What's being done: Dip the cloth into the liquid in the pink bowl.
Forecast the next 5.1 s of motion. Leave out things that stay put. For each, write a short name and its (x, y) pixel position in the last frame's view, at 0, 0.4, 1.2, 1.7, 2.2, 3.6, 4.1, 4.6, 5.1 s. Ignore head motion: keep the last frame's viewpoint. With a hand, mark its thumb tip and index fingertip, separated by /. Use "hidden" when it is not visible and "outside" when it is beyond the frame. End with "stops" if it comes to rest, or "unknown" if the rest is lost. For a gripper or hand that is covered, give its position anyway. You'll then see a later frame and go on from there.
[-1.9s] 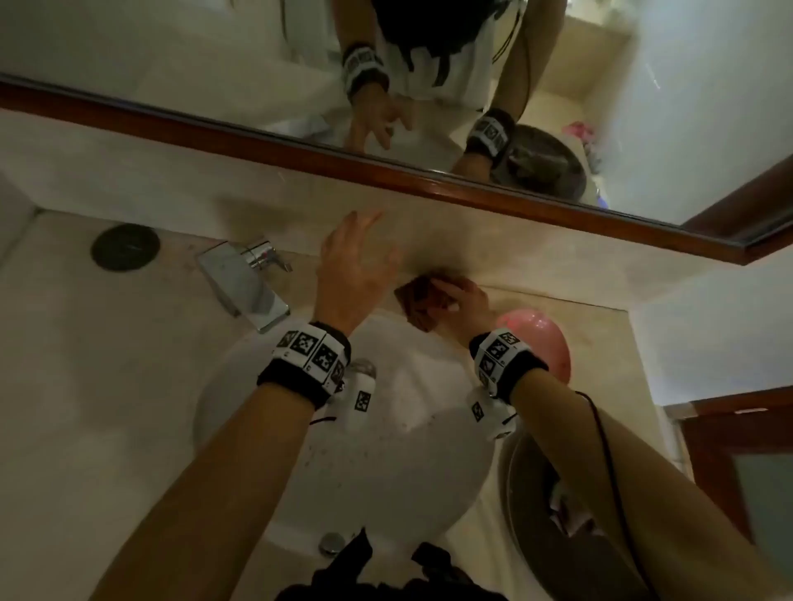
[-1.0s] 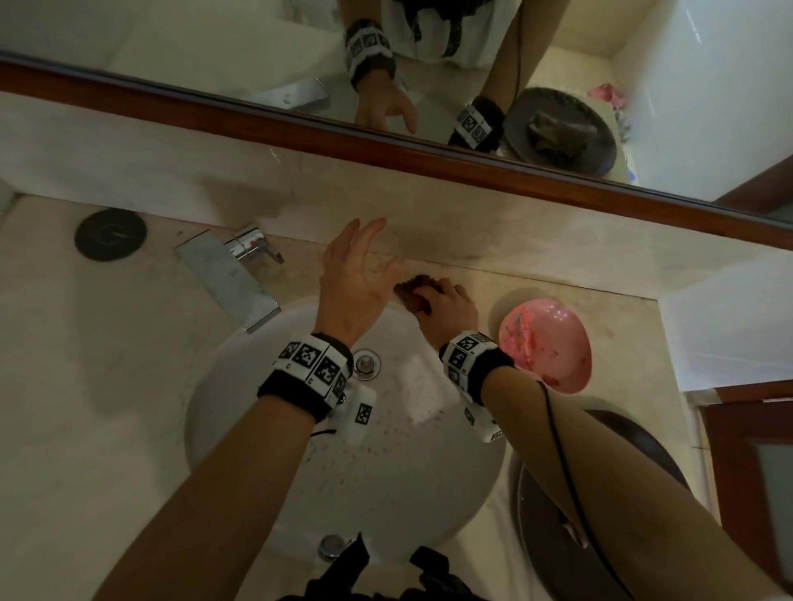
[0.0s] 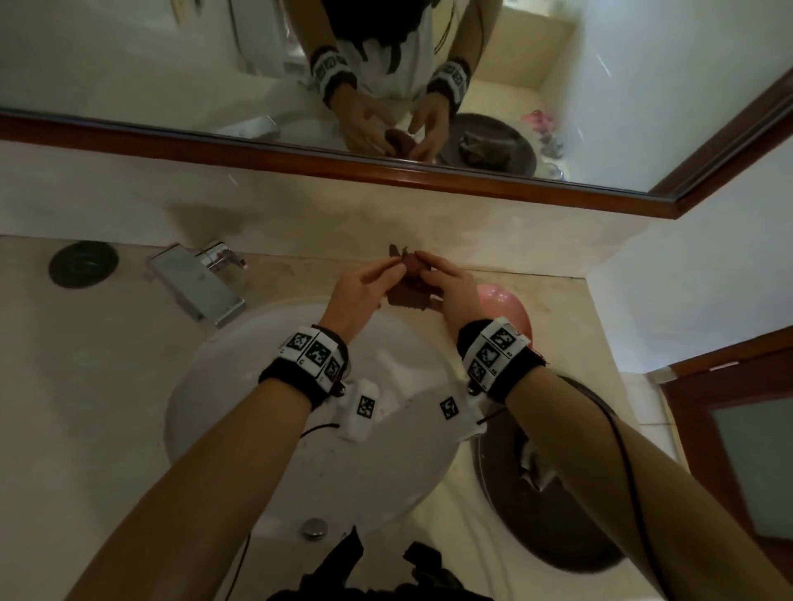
dark reddish-brown cloth: (410, 280) (468, 287) (524, 298) (510, 301) (508, 309) (488, 312) (503, 326) (493, 318) (491, 316)
left hand: (399, 266)/(402, 256) (450, 290)/(463, 270) (475, 296)/(467, 276) (458, 310)/(460, 292) (455, 312)/(464, 297) stops
right hand: (423, 276)/(417, 255) (463, 293)/(463, 269) (522, 293)/(515, 273) (507, 297)/(500, 289) (504, 324)/(499, 303) (490, 319)/(482, 301) (507, 337)/(496, 316) (496, 328)/(492, 302) (491, 323)/(483, 307)

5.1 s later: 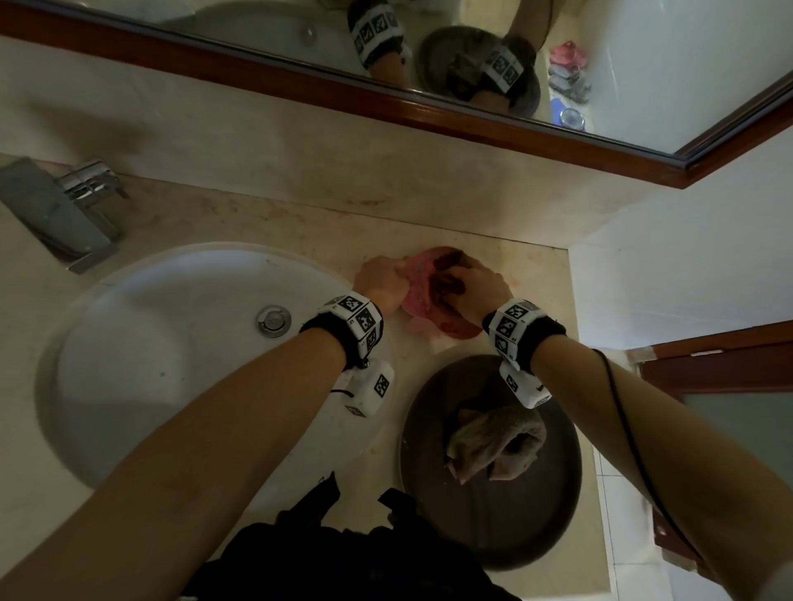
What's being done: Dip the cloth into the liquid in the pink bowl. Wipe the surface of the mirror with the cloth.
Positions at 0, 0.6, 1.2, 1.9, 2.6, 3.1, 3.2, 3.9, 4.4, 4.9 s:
dark reddish-brown cloth: (447, 284) (447, 279) (448, 287) (451, 295) (449, 285) (480, 238) (495, 210) hidden hidden hidden
left hand: (401, 277)/(415, 266) (404, 275)/(415, 263) (407, 277)/(415, 261) (411, 280)/(414, 262) (409, 276)/(413, 262) (414, 193)/(397, 156) (417, 142)/(396, 97) unknown
right hand: (444, 293)/(440, 273) (443, 289)/(444, 269) (445, 301)/(440, 281) (446, 307)/(440, 292) (450, 295)/(442, 279) (479, 232)/(480, 222) (490, 208)/(489, 190) unknown

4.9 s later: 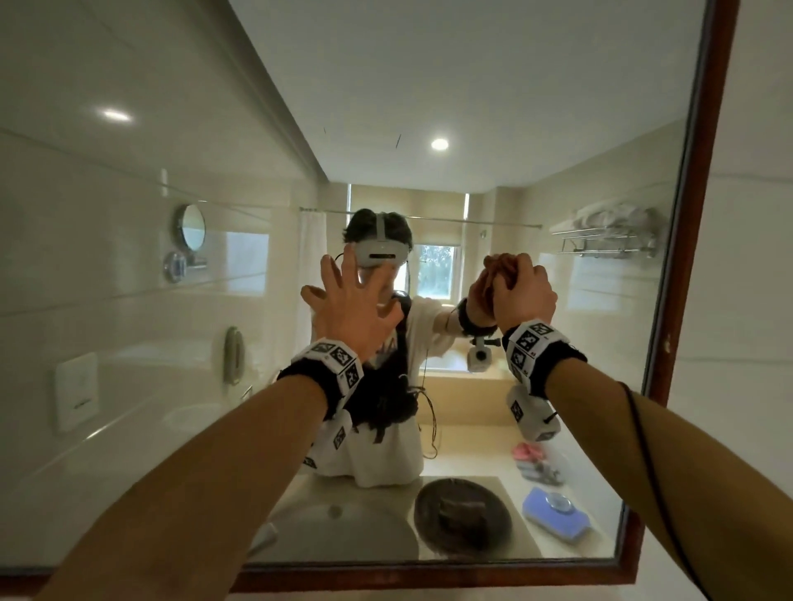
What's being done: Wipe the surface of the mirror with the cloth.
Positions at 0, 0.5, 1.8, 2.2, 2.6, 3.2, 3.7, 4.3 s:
dark reddish-brown cloth: (501, 274) (480, 295) (418, 266) (362, 275) (473, 277) (320, 256) (260, 253) (359, 271)
left hand: (400, 300)/(386, 258) (400, 302)/(385, 261) (322, 298)/(312, 250) (278, 307)/(267, 258) (292, 310)/(282, 262) (220, 305)/(204, 257) (177, 314)/(165, 266) (232, 316)/(218, 264)
right hand: (504, 276)/(512, 263) (473, 293)/(474, 282) (390, 275)/(392, 268) (340, 290)/(339, 290) (445, 279)/(453, 262) (307, 267)/(322, 242) (221, 268)/(228, 259) (340, 281)/(365, 254)

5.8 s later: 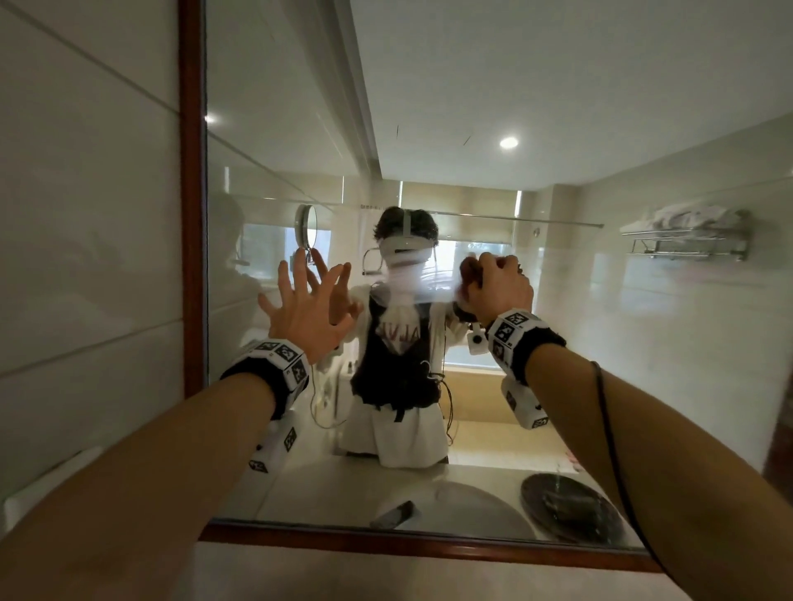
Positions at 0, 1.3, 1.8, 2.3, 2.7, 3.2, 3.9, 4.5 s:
dark reddish-brown cloth: (483, 270) (432, 298) (374, 283) (327, 275) (298, 263) (288, 340) (349, 339) (426, 337)
left hand: (354, 314)/(335, 262) (323, 340)/(307, 288) (287, 337)/(270, 282) (265, 342)/(247, 293) (246, 345)/(228, 300) (229, 365)/(214, 316) (291, 355)/(283, 311) (345, 354)/(335, 302)
right hand: (473, 282)/(482, 264) (423, 317)/(419, 303) (365, 299)/(363, 286) (320, 295)/(313, 283) (291, 295)/(286, 263) (288, 365)/(275, 349) (358, 367)/(348, 353) (420, 367)/(416, 357)

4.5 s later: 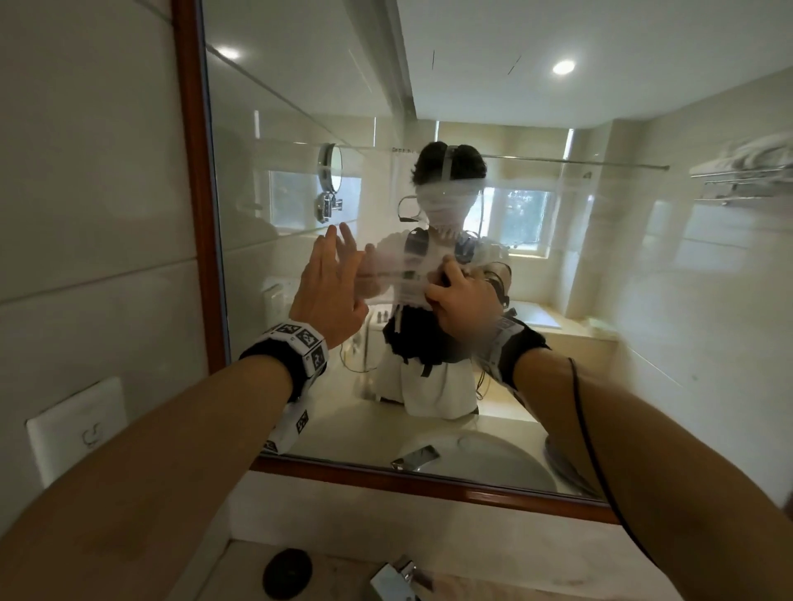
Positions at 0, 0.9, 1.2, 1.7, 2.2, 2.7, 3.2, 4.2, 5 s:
dark reddish-brown cloth: (449, 283) (598, 299) (595, 311) (484, 312) (488, 319) (579, 329) (721, 333) (674, 286) (787, 356)
left hand: (360, 298)/(350, 242) (476, 316)/(477, 261) (479, 322)/(479, 267) (418, 318)/(408, 260) (435, 330)/(432, 281) (495, 329)/(491, 275) (589, 335)/(595, 282) (586, 323)/(587, 270) (664, 337)/(672, 289)
right hand: (440, 314)/(437, 304) (586, 331)/(585, 320) (590, 336)/(585, 323) (468, 339)/(469, 320) (481, 357)/(483, 345) (567, 373)/(565, 356) (707, 362)/(701, 351) (659, 320)/(657, 308) (770, 382)/(766, 350)

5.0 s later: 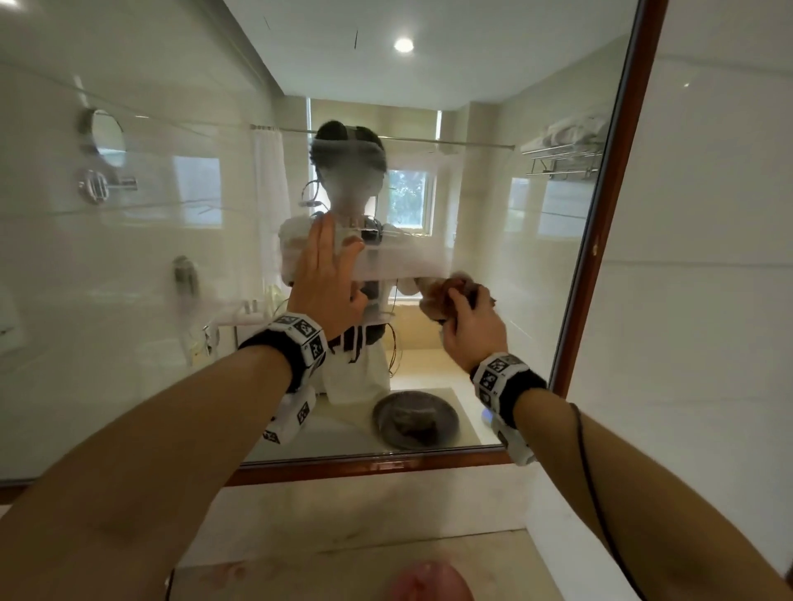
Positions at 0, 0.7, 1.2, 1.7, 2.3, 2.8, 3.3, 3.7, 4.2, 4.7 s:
dark reddish-brown cloth: (461, 297) (394, 299) (490, 300) (513, 314) (447, 320) (340, 336) (210, 341) (179, 339) (261, 328) (368, 334)
left hand: (356, 292)/(356, 245) (332, 304)/(337, 260) (386, 304)/(394, 266) (374, 317)/(387, 282) (315, 324)/(319, 286) (248, 333)/(245, 288) (143, 341)/(122, 285) (98, 356)/(70, 299) (182, 352)/(166, 298) (233, 359)/(214, 302)
right hand: (448, 322)/(451, 295) (391, 322)/(390, 309) (489, 322)/(482, 304) (506, 323)/(506, 317) (439, 335)/(443, 326) (332, 362)/(336, 356) (206, 381)/(204, 366) (181, 387)/(169, 372) (264, 371)/(254, 355) (358, 365)/(358, 347)

